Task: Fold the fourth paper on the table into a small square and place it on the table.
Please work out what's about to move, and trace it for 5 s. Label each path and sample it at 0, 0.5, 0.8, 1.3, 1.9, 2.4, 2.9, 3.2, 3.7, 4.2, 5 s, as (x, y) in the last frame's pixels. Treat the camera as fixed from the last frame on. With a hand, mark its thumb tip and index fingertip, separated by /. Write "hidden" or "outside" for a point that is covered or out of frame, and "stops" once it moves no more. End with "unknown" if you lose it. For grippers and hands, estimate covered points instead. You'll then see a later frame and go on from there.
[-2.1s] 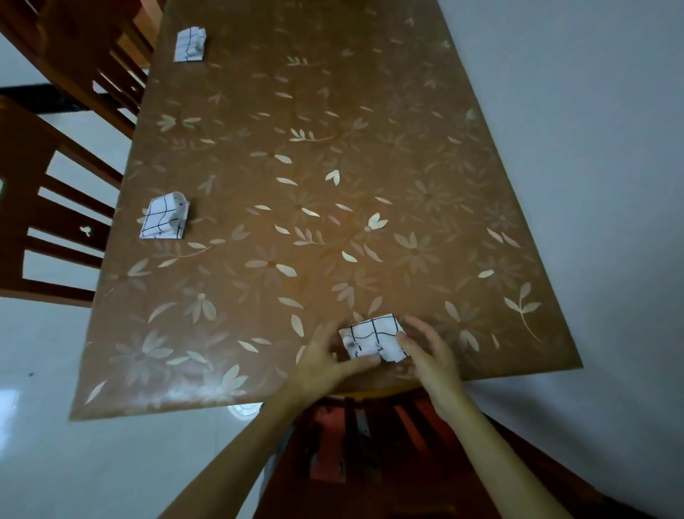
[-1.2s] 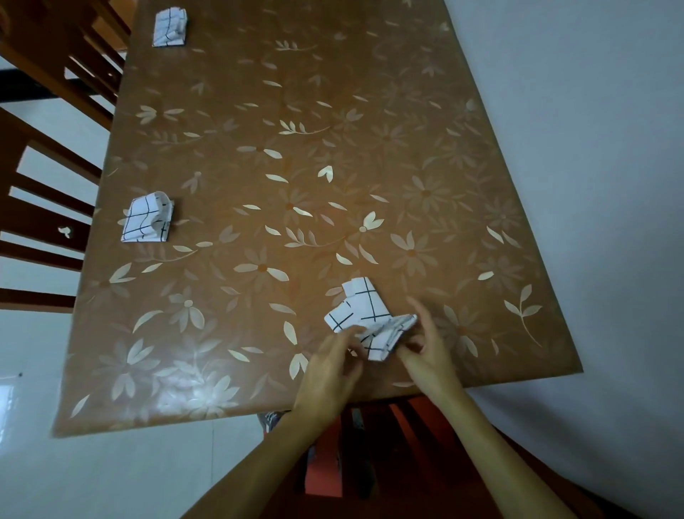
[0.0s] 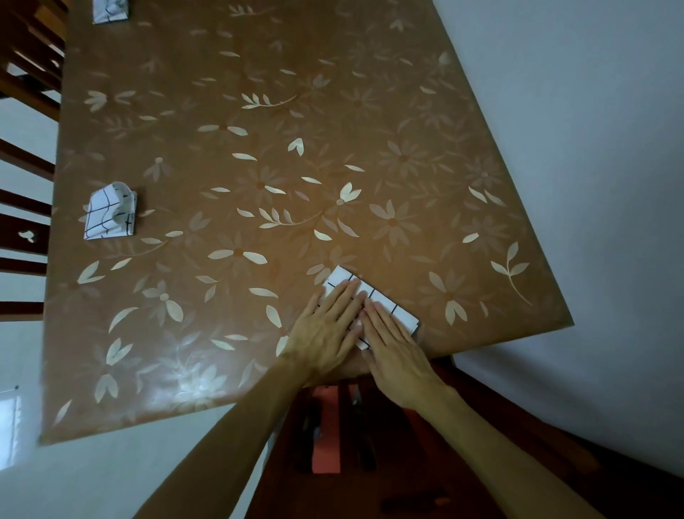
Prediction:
white grid-patterned paper napkin: (369, 306) (363, 315) (363, 317) (352, 309) (327, 309) (334, 320) (337, 322) (337, 312) (337, 317) (342, 321) (351, 320)
left hand: (358, 325)/(360, 293) (357, 325)/(369, 297) (361, 340)/(376, 308) (342, 330)/(367, 305) (329, 349)/(334, 339) (338, 337)/(320, 318) (315, 328)/(300, 316) (339, 348)/(347, 314) (352, 352)/(342, 311) (338, 360)/(322, 331) (337, 324)/(336, 317)
right hand: (365, 347)/(366, 311) (403, 321)/(408, 306) (402, 325)/(405, 325) (393, 312)/(376, 298) (357, 313)/(350, 305) (353, 314)/(361, 314) (358, 309)/(370, 305) (355, 309)/(368, 303) (345, 348)/(348, 306) (365, 340)/(365, 303) (365, 308)/(365, 309)

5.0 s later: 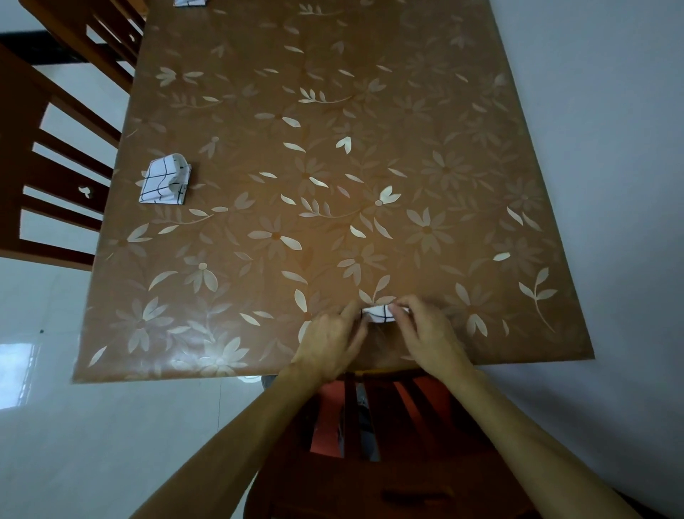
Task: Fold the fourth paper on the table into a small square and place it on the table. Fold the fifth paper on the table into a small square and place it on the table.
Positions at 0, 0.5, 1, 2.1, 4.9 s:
white grid-patterned paper napkin: (379, 315) (375, 333) (371, 332) (379, 342) (379, 342)
white grid-patterned paper napkin: (166, 180) (166, 180) (166, 180) (166, 180) (111, 161)
left hand: (363, 317)/(362, 311) (350, 333)/(357, 306) (360, 342)/(359, 311) (199, 327)/(203, 306) (50, 173)/(63, 151)
right hand: (393, 306)/(391, 308) (391, 329)/(386, 302) (381, 336)/(379, 304) (268, 325)/(266, 308) (97, 181)/(101, 149)

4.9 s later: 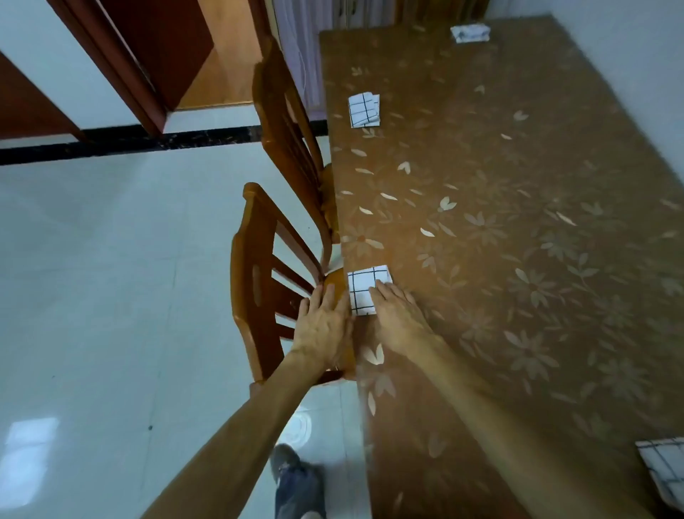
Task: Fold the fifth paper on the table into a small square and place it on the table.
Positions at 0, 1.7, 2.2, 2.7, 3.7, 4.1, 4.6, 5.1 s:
white grid-patterned paper napkin: (369, 289) hidden (370, 263) stops
white grid-patterned paper napkin: (364, 110) (364, 110) (364, 110) (364, 110) (363, 111) (365, 109) (348, 117) (348, 113)
left hand: (351, 315)/(346, 289) (191, 47)/(201, 52) unknown
right hand: (383, 317)/(373, 283) (231, 60)/(243, 56) (275, 45)/(287, 50) (328, 72)/(338, 84) (357, 113)/(364, 121) (358, 114)/(362, 122) (347, 125)/(349, 131) (338, 115)/(356, 124)

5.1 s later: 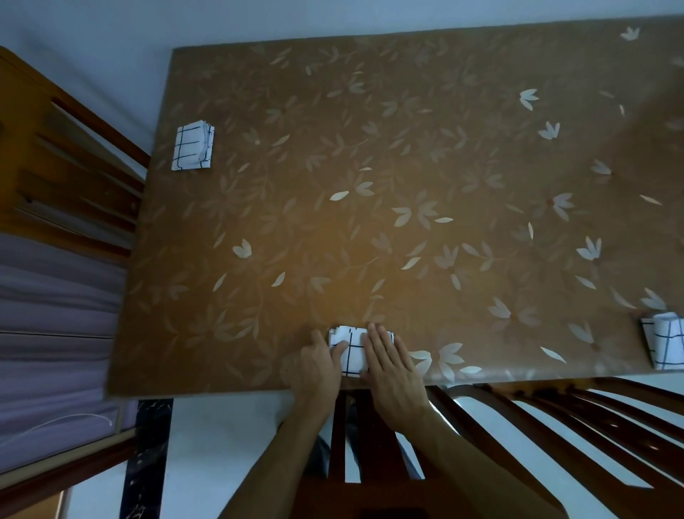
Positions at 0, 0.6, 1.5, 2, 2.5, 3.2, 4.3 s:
white grid-patterned paper napkin: (193, 146) (193, 146) (193, 146) (193, 146) (193, 146) (190, 149) (180, 158)
left hand: (344, 336)/(321, 343) (356, 379)/(341, 337) (190, 382)/(187, 383) (40, 389)/(50, 394) (120, 245)/(127, 244) (186, 158)/(173, 151) (174, 165)/(169, 155)
right hand: (366, 368)/(370, 339) (355, 383)/(377, 345) (247, 389)/(246, 369) (137, 371)/(146, 352) (178, 231)/(184, 225) (192, 155)/(210, 148) (185, 163)/(189, 155)

